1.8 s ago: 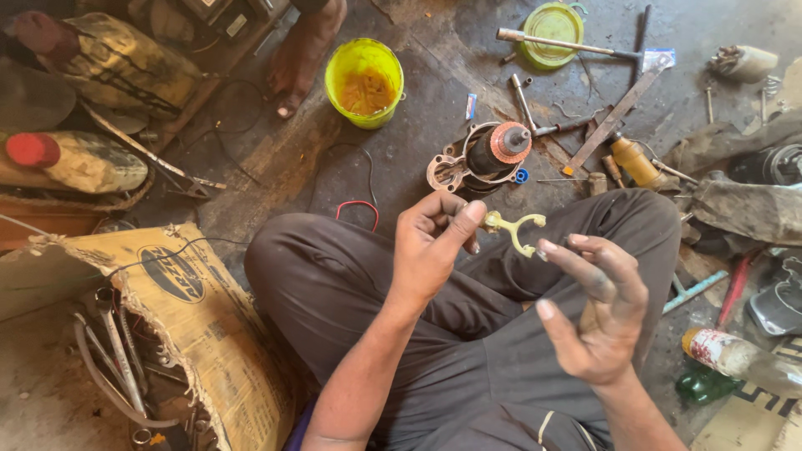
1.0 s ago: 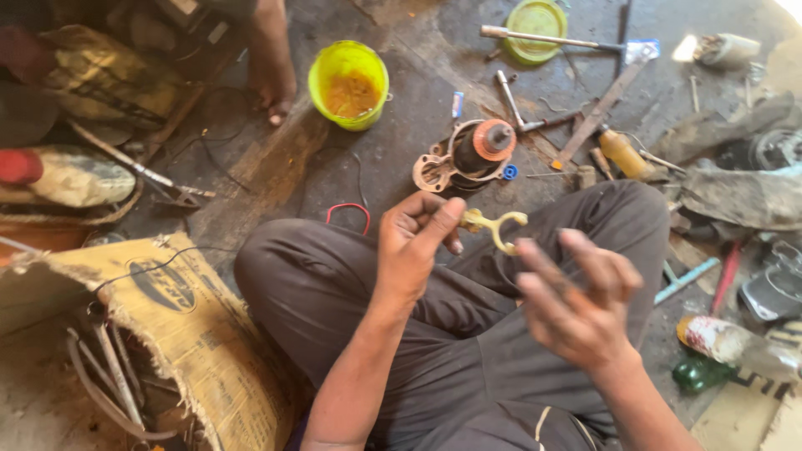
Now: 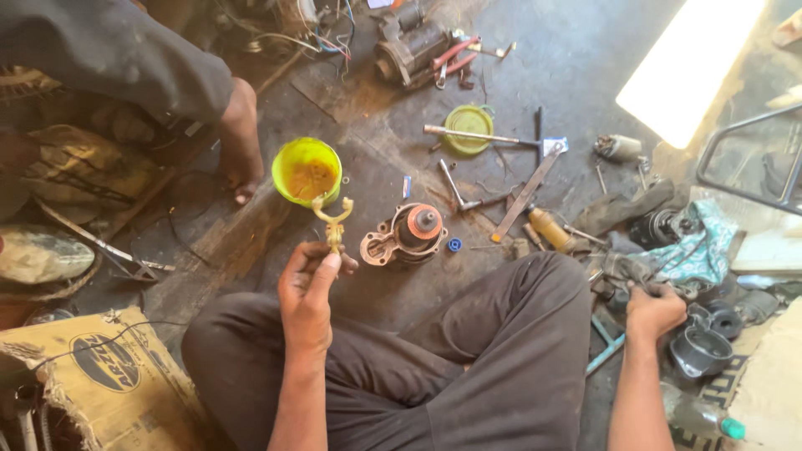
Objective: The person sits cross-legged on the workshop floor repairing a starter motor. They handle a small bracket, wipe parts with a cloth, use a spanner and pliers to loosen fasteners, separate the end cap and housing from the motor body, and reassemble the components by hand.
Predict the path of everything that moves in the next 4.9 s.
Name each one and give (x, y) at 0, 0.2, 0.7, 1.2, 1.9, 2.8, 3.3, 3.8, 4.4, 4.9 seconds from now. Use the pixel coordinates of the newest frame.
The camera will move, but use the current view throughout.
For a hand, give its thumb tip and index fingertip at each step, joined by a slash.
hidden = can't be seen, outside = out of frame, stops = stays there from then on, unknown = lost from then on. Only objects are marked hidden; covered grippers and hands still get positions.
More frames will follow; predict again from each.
cream plastic fork lever: (333, 224) (340, 221) (374, 222) (393, 205) (445, 235) (427, 240) (425, 244) (423, 240) (421, 253) (421, 254)
armature with copper commutator: (421, 225) (421, 225) (424, 226) (447, 208) (456, 214) (428, 223) (429, 221) (426, 222) stops
metal starter motor housing: (399, 241) (399, 241) (399, 241) (399, 241) (399, 241) (409, 237) (416, 239) stops
left hand: (335, 254)/(340, 247) (336, 252)/(332, 241) (354, 247)/(345, 241) (384, 227)/(378, 226) (430, 269)/(432, 255) (422, 247)/(411, 244) (419, 241)/(411, 245) (425, 240)/(409, 243) (424, 252)/(405, 234) (418, 256)/(401, 239)
right hand: (630, 275)/(649, 276) (637, 279)/(649, 271) (414, 237)/(434, 198) (456, 208)/(491, 165) (473, 213)/(507, 157) (428, 231)/(448, 202) (428, 233)/(450, 199) (426, 235)/(450, 203) (427, 239)/(448, 206) (428, 250)/(445, 192)

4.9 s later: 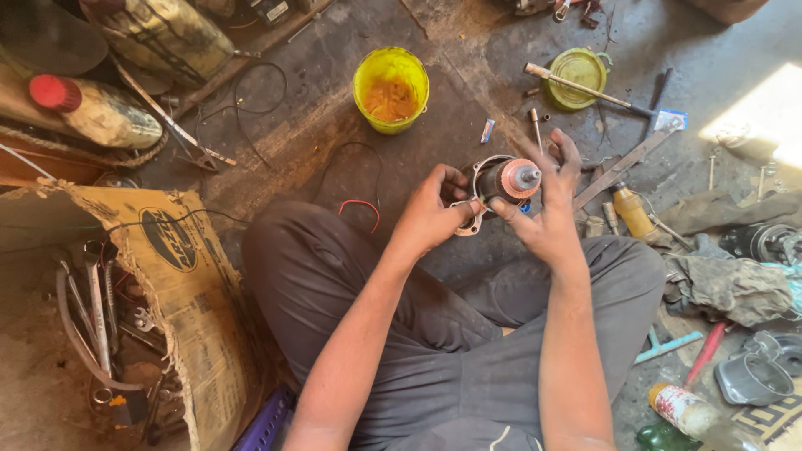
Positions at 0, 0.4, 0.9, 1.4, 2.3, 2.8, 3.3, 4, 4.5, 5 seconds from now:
armature with copper commutator: (513, 180) (505, 185) (501, 185) (495, 182) (498, 181) (503, 179) (496, 178) stops
grey and teal rag bundle: (733, 286) (733, 286) (733, 286) (733, 286) (733, 286) (733, 286) (714, 273) (657, 361) (613, 392) (634, 399)
left hand: (474, 208)/(460, 186) (482, 239)/(483, 226) (473, 224)/(482, 150) (481, 222)/(466, 152) (486, 216)/(472, 150) (476, 215)/(465, 149) (446, 244)/(408, 178) (607, 346)/(613, 354) outside (561, 446)/(546, 441)
right hand: (490, 205)/(528, 147) (506, 230)/(512, 206) (500, 226)/(489, 226) (504, 216)/(497, 210) (510, 211)/(502, 203) (497, 208)/(492, 200) (689, 282)/(725, 279) (587, 404)/(593, 386) (771, 175)/(785, 162) (753, 163)/(760, 152)

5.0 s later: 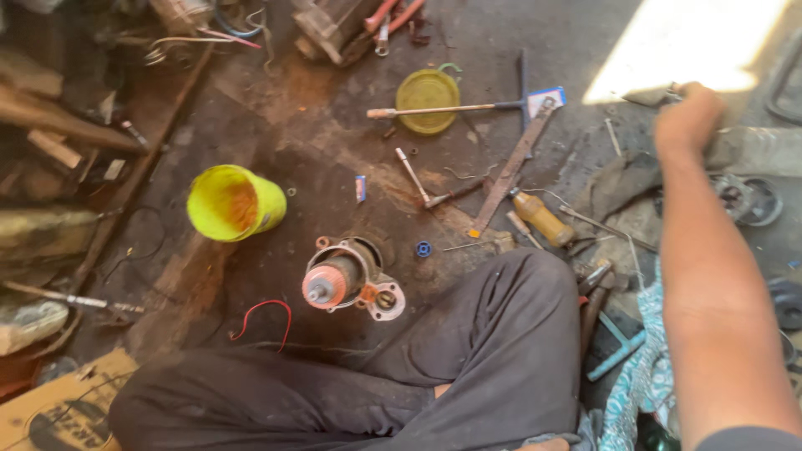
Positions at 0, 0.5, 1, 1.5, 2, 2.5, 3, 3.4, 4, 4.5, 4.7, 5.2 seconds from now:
grey and teal rag bundle: (633, 395) (596, 372) (499, 428) outside outside outside outside outside (585, 371) (535, 322) (536, 311) (533, 329)
black motor body with brush holder: (724, 197) (724, 197) (724, 197) (724, 197) (687, 190) (649, 276) (671, 280) stops
dark olive cloth: (623, 183) (623, 183) (623, 183) (623, 183) (623, 183) (623, 183) (623, 193) (601, 203) stops
left hand: outside (496, 449)/(488, 446) outside/(468, 422) outside outside outside outside outside (567, 337)/(564, 323) (501, 281)/(513, 272) (493, 259)/(508, 274) (499, 278)/(514, 278)
right hand: (679, 92)/(682, 77) (708, 220)/(695, 206) (540, 416)/(542, 403) (726, 350)/(724, 336) (648, 186)/(736, 172) (620, 281)/(690, 270) (583, 196)/(597, 188) (703, 99)/(699, 91) (700, 133)/(719, 112) (505, 340)/(498, 315) (502, 352)/(484, 320) (492, 385)/(488, 354)

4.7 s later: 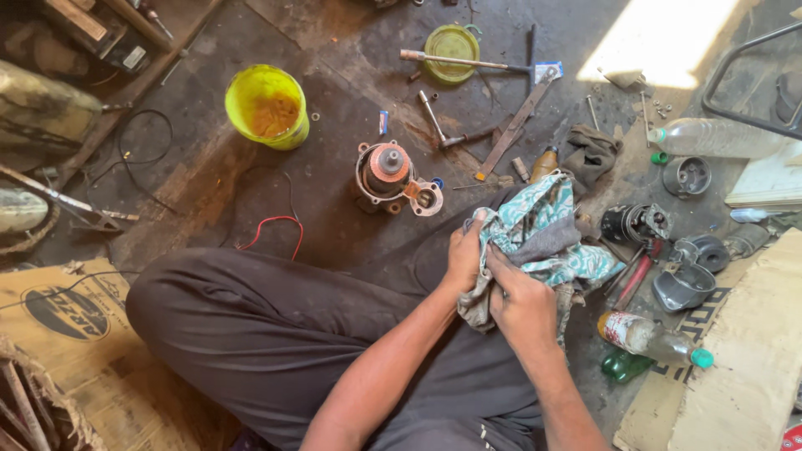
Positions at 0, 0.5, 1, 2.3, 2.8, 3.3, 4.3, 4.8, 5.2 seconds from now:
grey and teal rag bundle: (533, 244) (530, 259) (537, 259) (539, 249) (537, 261) (510, 318) (528, 353) stops
steel solenoid plunger: hidden hidden hidden hidden (676, 340) (580, 238) (458, 193) (456, 199) (456, 190)
steel coil spring: hidden hidden hidden hidden hidden (584, 290) hidden hidden (529, 198)
left hand: (484, 214)/(495, 230) (491, 227)/(504, 229) (502, 228)/(511, 239) (482, 213)/(496, 235) (511, 214)/(504, 221) (561, 364)/(579, 316) (552, 336)/(546, 321) (460, 221)/(443, 190) (466, 203)/(447, 181)
right hand: (500, 281)/(488, 250) (487, 313)/(487, 284) (500, 327)/(507, 307) (499, 303)/(508, 284) (655, 339)/(662, 328) (606, 247)/(574, 218) (466, 205)/(461, 175) (469, 210)/(463, 179) (512, 200)/(513, 183)

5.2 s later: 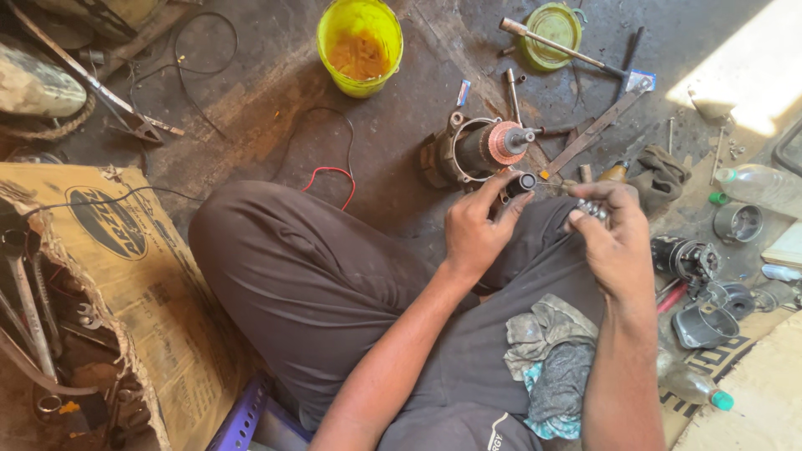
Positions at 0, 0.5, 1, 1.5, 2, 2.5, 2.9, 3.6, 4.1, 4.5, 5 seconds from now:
grey cylindrical solenoid: (712, 108) (712, 108) (712, 108) (712, 108) (712, 108) (712, 108) (712, 108) (688, 119) (673, 126) (623, 212) (647, 223)
steel solenoid plunger: (521, 184) (519, 189) (517, 189) (518, 191) (519, 191) (522, 191) (517, 191) (492, 207) (487, 202) (497, 190) (517, 193)
steel coil spring: (593, 210) (539, 191) (530, 188) (531, 188) (531, 189) (533, 190) (523, 190) (498, 213) (491, 204) (505, 190) (531, 194)
left hand: (529, 200)/(515, 173) (525, 205)/(517, 176) (519, 202)/(513, 173) (524, 204)/(519, 176) (522, 204)/(521, 178) (524, 202)/(520, 178) (516, 204)/(515, 179) (489, 216)/(493, 188) (492, 211)/(492, 186) (504, 202)/(500, 175) (528, 205)/(527, 178)
right hand: (574, 208)/(580, 191) (537, 200)/(543, 175) (538, 206)/(537, 170) (554, 217)/(532, 188) (532, 204)/(562, 197) (561, 208)/(551, 170) (526, 202)/(549, 192) (669, 115)/(696, 99) (642, 137)/(675, 110) (591, 227)/(636, 192) (611, 237)/(662, 203)

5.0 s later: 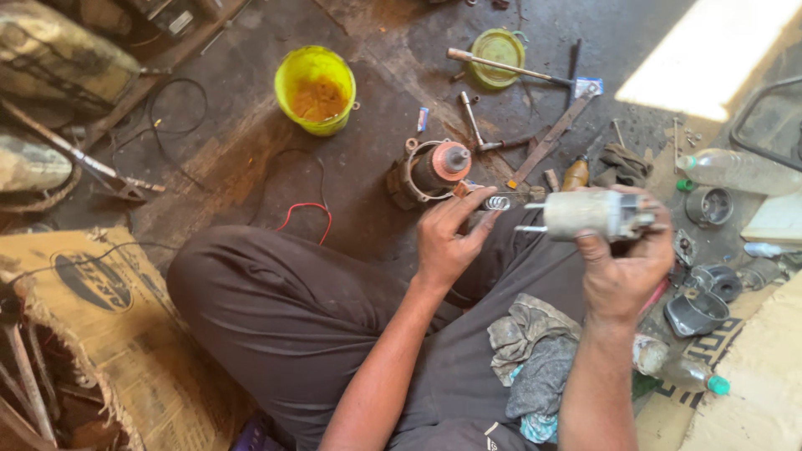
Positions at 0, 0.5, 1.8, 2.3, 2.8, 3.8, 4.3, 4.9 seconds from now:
metal starter motor housing: (424, 177) (430, 175) (435, 179) (415, 178) (401, 177) (404, 167) (420, 181) (436, 184)
grey cylindrical solenoid: (595, 215) (528, 201) (496, 199) (469, 199) (447, 200) (410, 157) (412, 156) (430, 151)
left hand: (498, 214)/(491, 188) (500, 218)/(494, 185) (486, 227)/(474, 213) (511, 215)/(514, 182) (441, 209)/(441, 193) (395, 158)/(379, 134) (395, 177)/(386, 152) (411, 192)/(399, 165)
right hand: (570, 233)/(615, 196) (507, 216)/(554, 173) (483, 218)/(514, 173) (469, 221)/(495, 186) (426, 226)/(442, 197) (410, 188)/(416, 126) (671, 127)/(675, 117) (685, 117)/(686, 110)

